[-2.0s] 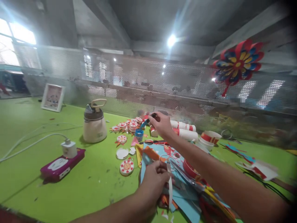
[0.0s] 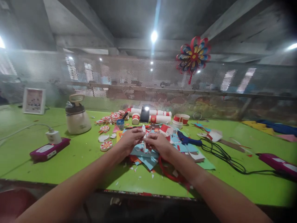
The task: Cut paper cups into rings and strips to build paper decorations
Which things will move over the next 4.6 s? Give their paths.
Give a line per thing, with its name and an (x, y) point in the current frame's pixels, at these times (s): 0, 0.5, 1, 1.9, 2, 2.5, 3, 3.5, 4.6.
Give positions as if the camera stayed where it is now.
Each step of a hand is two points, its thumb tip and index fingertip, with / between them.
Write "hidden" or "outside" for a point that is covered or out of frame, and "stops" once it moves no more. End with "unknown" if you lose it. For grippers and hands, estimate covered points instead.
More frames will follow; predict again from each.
white paper strip: (144, 136) (143, 140) (142, 140) (140, 139) (140, 139) (141, 135) (140, 133) (137, 130) (127, 123)
large scissors with red and yellow handles: (168, 167) (168, 167) (168, 167) (168, 167) (168, 167) (168, 167) (168, 167) (162, 159) (155, 152)
left hand: (148, 134)/(144, 134) (145, 136)/(142, 136) (143, 136)/(141, 135) (142, 134)/(139, 134) (141, 133)/(139, 134) (142, 135)/(141, 135) (144, 137)/(140, 138) (141, 135)/(138, 136) (130, 125)/(128, 126)
right hand: (143, 139)/(141, 141) (141, 143)/(139, 143) (141, 147)/(138, 147) (140, 151)/(138, 151) (140, 151)/(138, 151) (140, 150)/(138, 150) (141, 148)/(141, 149) (174, 169)/(163, 156) (156, 157)/(155, 156)

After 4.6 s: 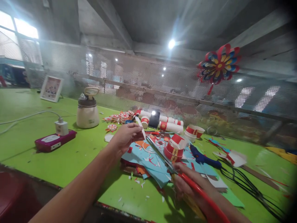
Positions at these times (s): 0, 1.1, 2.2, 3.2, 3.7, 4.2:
right hand: (174, 177)/(169, 173) (173, 180)/(167, 178) (173, 180)/(168, 180) unknown

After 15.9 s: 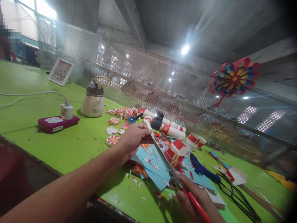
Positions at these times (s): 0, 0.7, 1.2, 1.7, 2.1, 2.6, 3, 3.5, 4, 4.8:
white paper strip: (149, 128) (150, 128) (150, 128) (147, 124) (151, 127) (164, 137) (169, 146) (165, 146) (167, 150) (163, 155)
large scissors with red and yellow handles: (176, 180) (176, 180) (176, 180) (174, 181) (172, 173) (184, 186) stops
left hand: (155, 132)/(151, 134) (155, 132)/(152, 134) (156, 132)/(152, 135) (150, 127)/(148, 128) (155, 131)/(151, 132) (169, 145)/(162, 146) (174, 155)/(168, 156) (172, 149)/(165, 154) (174, 154)/(166, 160) (116, 116)/(115, 117)
right hand: (176, 191)/(170, 192) (176, 188)/(171, 192) (174, 188)/(169, 191) (174, 201)/(171, 184) (174, 180)/(171, 170) (180, 162)/(176, 164) (169, 144)/(168, 148) (166, 142)/(166, 146) (167, 145)/(167, 151) (162, 149)/(164, 157)

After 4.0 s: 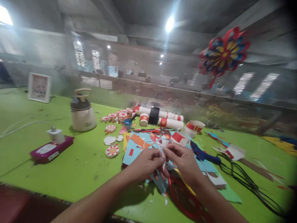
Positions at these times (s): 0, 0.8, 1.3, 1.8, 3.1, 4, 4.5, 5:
white paper strip: (163, 155) (161, 159) (156, 168) (155, 170) (157, 157) (143, 137) (107, 119) (115, 123)
left hand: (171, 158)/(164, 165) (108, 128)/(107, 129) (111, 136)/(109, 133) (110, 137)/(109, 134) (161, 152)/(159, 154) (147, 137)/(146, 139) (109, 117)/(105, 118) (116, 119)/(113, 120)
right hand: (163, 149)/(165, 154) (159, 154)/(162, 160) (153, 163)/(157, 168) (152, 163)/(155, 170) (156, 156)/(158, 162) (159, 150)/(160, 159) (115, 134)/(116, 131) (120, 126)/(121, 124)

